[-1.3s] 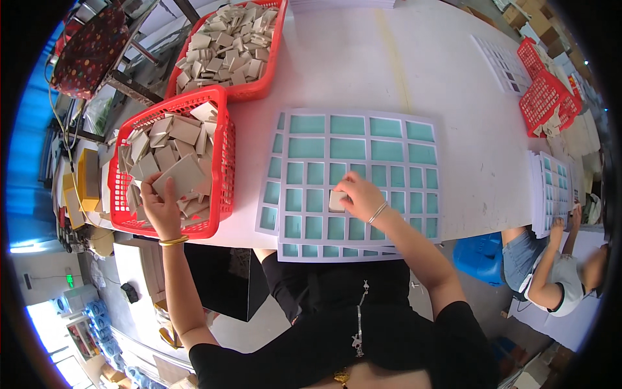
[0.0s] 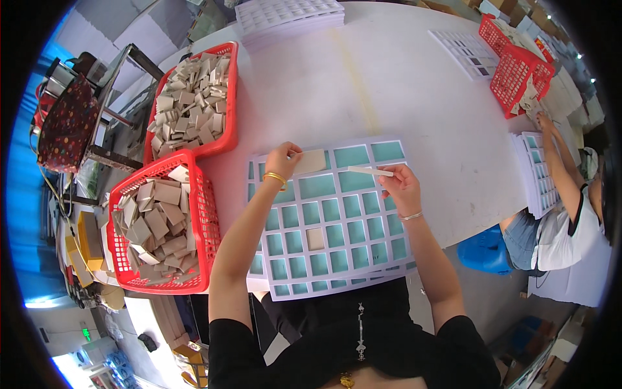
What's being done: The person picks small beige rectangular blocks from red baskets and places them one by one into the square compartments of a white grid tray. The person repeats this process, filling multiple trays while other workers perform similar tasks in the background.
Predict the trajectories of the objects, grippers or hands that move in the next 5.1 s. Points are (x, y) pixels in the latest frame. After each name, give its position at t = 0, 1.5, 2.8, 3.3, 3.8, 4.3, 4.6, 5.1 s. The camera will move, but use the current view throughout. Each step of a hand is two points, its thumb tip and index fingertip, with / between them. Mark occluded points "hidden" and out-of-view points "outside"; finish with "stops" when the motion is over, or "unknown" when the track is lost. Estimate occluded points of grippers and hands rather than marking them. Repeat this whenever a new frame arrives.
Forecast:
large beige rectangular block: (370, 171) (316, 186) stops
small beige block: hidden hidden hidden (299, 171) (300, 218) (314, 212) (307, 211) (312, 215)
small beige block: hidden hidden hidden (311, 173) (316, 213) (326, 199) (342, 198) (335, 206)
left hand: (299, 155)/(297, 152) (290, 173)/(308, 164) (220, 115)/(205, 112) (307, 160)/(304, 154) (299, 197)/(303, 192) (303, 203)/(301, 202) stops
right hand: (382, 176)/(384, 172) (322, 192)/(323, 191) (323, 203)/(321, 200) (321, 177)/(316, 161) (325, 201)/(326, 191) (330, 199)/(336, 186) (350, 189)/(354, 178) (341, 193)/(336, 186)

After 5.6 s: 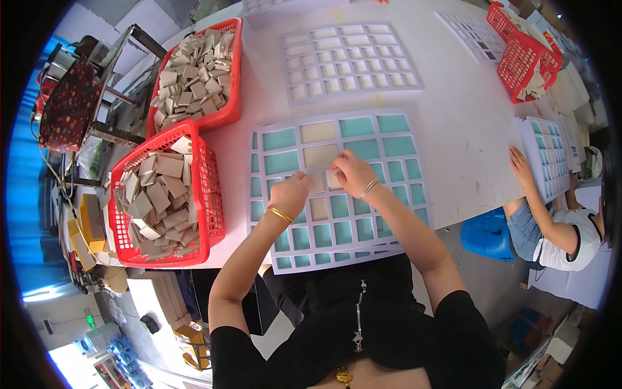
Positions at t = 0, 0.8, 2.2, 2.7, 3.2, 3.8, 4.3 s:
white grid tray with teal compartments: (340, 186) (340, 186) (340, 186) (357, 178) (362, 166) (556, 160) (556, 160)
small beige block: (315, 182) hidden (328, 177) (328, 177) (328, 177) (328, 177) hidden
small beige block: (333, 179) hidden (352, 172) (352, 172) (352, 172) (352, 172) hidden
small beige block: hidden (325, 183) (354, 201) (354, 201) (354, 201) (354, 201) hidden
left hand: (303, 190)/(308, 183) (310, 169)/(314, 172) (272, 221)/(260, 208) (279, 218)/(268, 204) (259, 210)/(258, 199) (396, 220)/(395, 191) (183, 188)/(178, 183)
right hand: (339, 173)/(334, 169) (332, 186)/(333, 179) (431, 201)/(439, 193) (442, 203)/(442, 196) (455, 195)/(453, 190) (529, 177)/(543, 174) (437, 155)/(445, 137)

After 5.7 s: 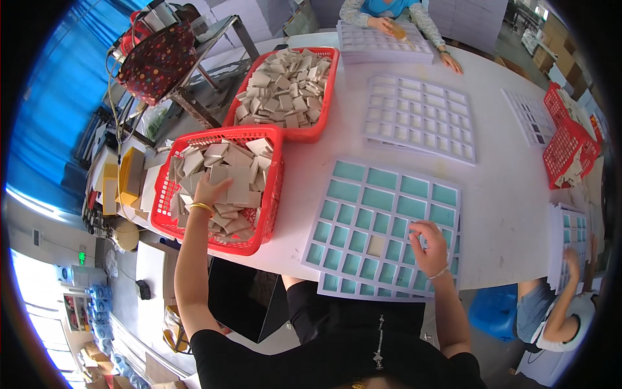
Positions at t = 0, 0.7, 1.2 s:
large beige rectangular block: (220, 181) (368, 209) (377, 196)
large beige rectangular block: hidden (387, 231) (442, 229)
left hand: (230, 181)/(221, 175) (374, 218)/(371, 206) (374, 204)/(383, 191)
right hand: (413, 237)/(413, 228) (389, 227)/(396, 211) (449, 225)/(452, 217)

